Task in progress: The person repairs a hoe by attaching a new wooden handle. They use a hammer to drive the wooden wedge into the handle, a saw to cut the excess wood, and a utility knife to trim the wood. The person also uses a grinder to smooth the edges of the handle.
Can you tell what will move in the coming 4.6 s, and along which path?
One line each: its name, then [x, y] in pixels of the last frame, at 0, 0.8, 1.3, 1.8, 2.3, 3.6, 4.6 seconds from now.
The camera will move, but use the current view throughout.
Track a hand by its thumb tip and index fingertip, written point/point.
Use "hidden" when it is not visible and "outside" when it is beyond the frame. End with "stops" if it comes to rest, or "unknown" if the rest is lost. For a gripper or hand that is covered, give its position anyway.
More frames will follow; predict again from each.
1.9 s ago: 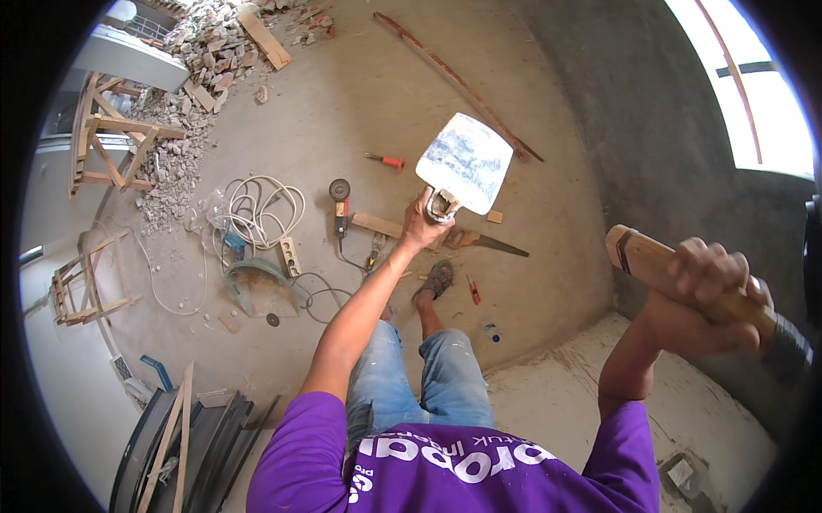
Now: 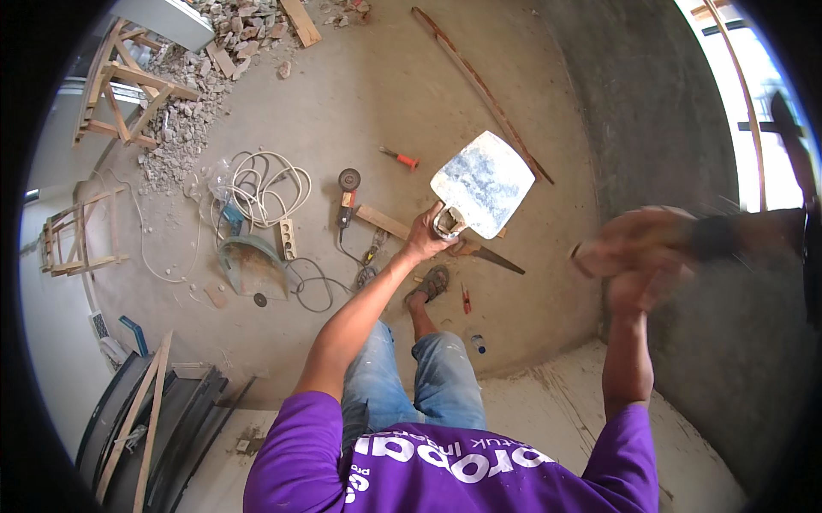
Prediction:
hoe with wooden handle: [462, 205] [478, 206] [485, 207] [444, 167] [349, 182] [388, 195] [468, 133]
hammer with wooden handle: [706, 239] [524, 239] [539, 250] [565, 327] [469, 377] [450, 393] [456, 393]
left hand: [462, 236]/[453, 212] [468, 238]/[463, 211] [472, 236]/[469, 204] [444, 195]/[438, 173] [338, 181]/[330, 163] [382, 210]/[375, 179] [482, 142]/[469, 137]
right hand: [630, 249]/[626, 226] [536, 257]/[542, 255] [551, 271]/[554, 262] [548, 315]/[547, 320] [461, 387]/[464, 395] [442, 399]/[442, 404] [447, 399]/[444, 403]

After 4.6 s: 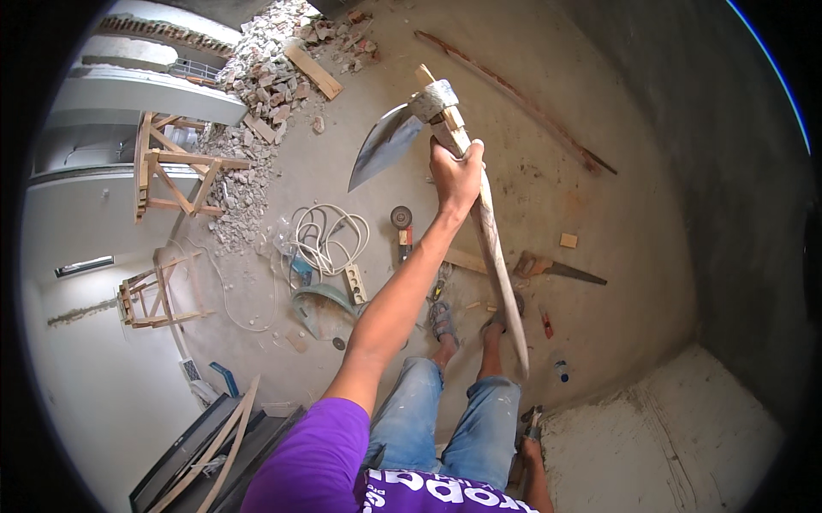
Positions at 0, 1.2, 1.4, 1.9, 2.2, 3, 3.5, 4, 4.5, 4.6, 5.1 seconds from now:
hoe with wooden handle: [456, 141] [434, 207] [427, 213] [420, 234] [418, 241] [414, 259] [450, 279] [460, 262] [456, 262] [450, 259] [491, 245]
hammer with wooden handle: [532, 427] [522, 424] [519, 426] [517, 422] [524, 401] [453, 386] [464, 394] [473, 387] [476, 379] [478, 377] [549, 407]
left hand: [475, 146]/[461, 146] [409, 190]/[453, 195] [402, 192]/[446, 196] [401, 217]/[443, 212] [393, 227]/[438, 239] [393, 248]/[430, 248] [419, 247]/[415, 243] [410, 245]/[404, 236] [424, 237]/[470, 267] [420, 237]/[465, 269] [498, 253]/[500, 235]
right hand: [522, 435]/[519, 440] [510, 435]/[510, 440] [508, 435]/[507, 440] [507, 432]/[506, 438] [516, 412]/[519, 415] [422, 400]/[442, 380] [435, 413]/[448, 393] [437, 407]/[454, 390] [442, 401]/[461, 393] [447, 399]/[465, 395] [547, 397]/[545, 406]

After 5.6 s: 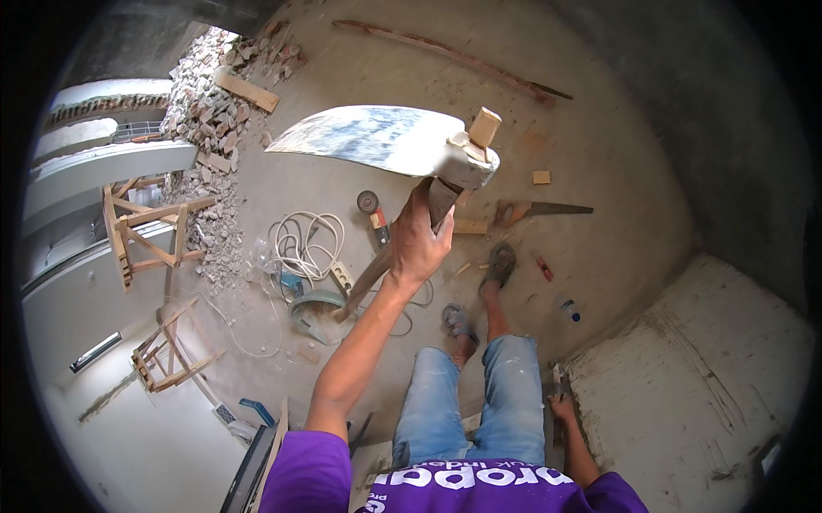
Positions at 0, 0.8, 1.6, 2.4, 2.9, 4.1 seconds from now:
hoe with wooden handle: [441, 192] [382, 322] [370, 340] [419, 357] [416, 319] [391, 234]
hammer with wooden handle: [559, 387] hidden [533, 396] [531, 397] [534, 398] [568, 248]
left hand: [449, 214]/[430, 181] [388, 351]/[385, 345] [367, 384]/[364, 383] [402, 400]/[399, 402] [415, 368]/[411, 369] [387, 272]/[382, 269]
right hand: [548, 396]/[556, 395] [526, 416]/[531, 414] [529, 404]/[537, 406] [527, 400]/[530, 403] [530, 398]/[534, 401] [568, 256]/[578, 257]

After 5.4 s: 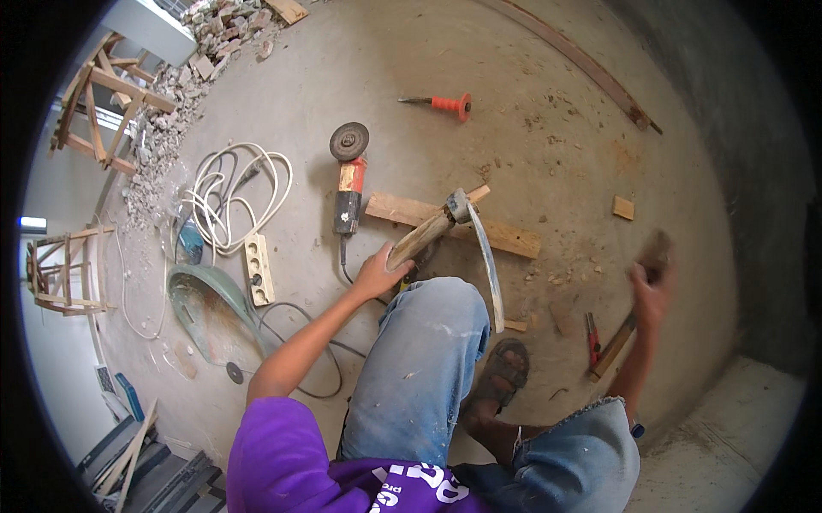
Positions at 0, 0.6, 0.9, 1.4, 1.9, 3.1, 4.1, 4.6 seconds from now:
hoe with wooden handle: [426, 232] [454, 224] [454, 221] [452, 207] [452, 209] [458, 208] stops
hand saw with wooden grip: [658, 254] [655, 242] [626, 230] [510, 272] [504, 260] [514, 267] [539, 296] [530, 289]
left hand: [413, 266]/[399, 245] [448, 209]/[447, 211] [458, 234]/[447, 202] [461, 221]/[443, 196] stops
right hand: [635, 270]/[662, 246] [691, 374]/[708, 336] [622, 335]/[619, 303] [535, 337]/[539, 305] [536, 329]/[538, 296] [541, 342]/[543, 309] [556, 369]/[561, 348] [548, 344]/[552, 323]

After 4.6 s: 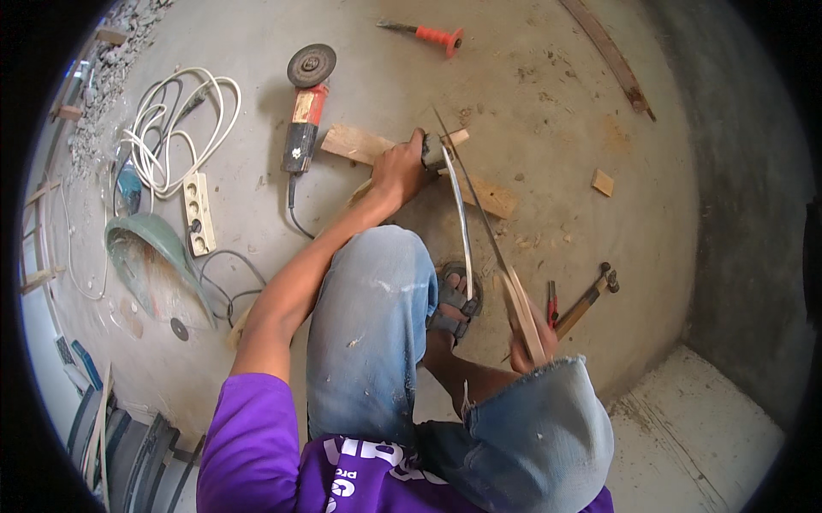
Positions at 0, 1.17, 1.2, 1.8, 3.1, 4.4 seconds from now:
hoe with wooden handle: [433, 154] [428, 154] [427, 152] [398, 173] [371, 148] [370, 169]
hand saw with wooden grip: [495, 246] [489, 222] [485, 225] [471, 231] [504, 258] [477, 239]
left hand: [429, 170]/[417, 140] [431, 166]/[415, 136] [431, 164]/[415, 135] [411, 149]/[410, 135] [396, 171]/[397, 149] [411, 175]/[394, 155]
right hand: [513, 313]/[517, 289] [510, 312]/[518, 269] [508, 313]/[516, 269] [497, 333]/[508, 286] [505, 333]/[522, 294] [513, 342]/[518, 292]

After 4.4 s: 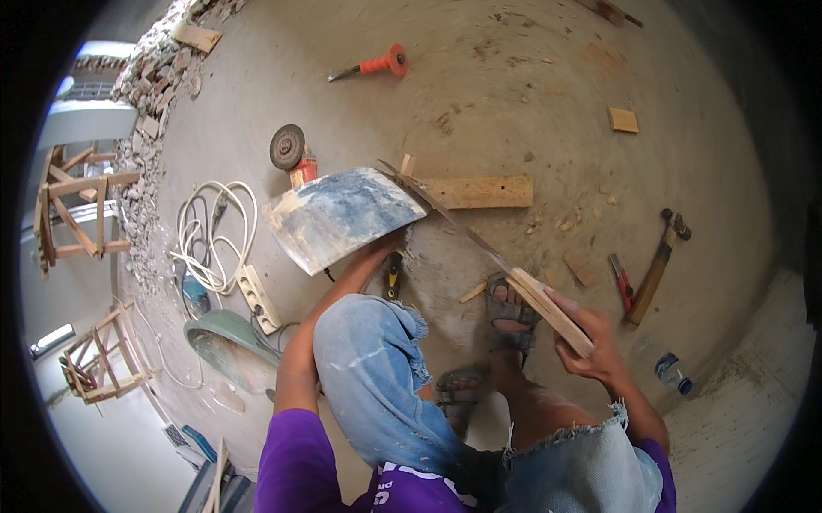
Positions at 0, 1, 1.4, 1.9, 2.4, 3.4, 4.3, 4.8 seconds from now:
hoe with wooden handle: [379, 215] [408, 218] [410, 190] [417, 200] [403, 210] [413, 213] [396, 221] [393, 218]
hand saw with wooden grip: [488, 250] [508, 228] [528, 213] [543, 243] [532, 216] [589, 196] [600, 150] [599, 147]
red utility knife: [623, 283] [623, 283] [623, 283] [623, 283] [623, 283] [623, 283] [623, 283] [620, 262]
left hand: [418, 205]/[398, 192] [452, 242]/[428, 222] [437, 205]/[420, 184] [439, 212]/[426, 197] [423, 229]/[407, 188] [436, 226]/[416, 198] [397, 269]/[391, 246] [385, 272]/[379, 251]
right hand: [565, 348]/[551, 292] [570, 326]/[563, 274] [566, 322]/[570, 272] [565, 322]/[563, 271] [566, 320]/[571, 273] [603, 281]/[615, 247] [626, 237]/[629, 196] [612, 278]/[624, 262]

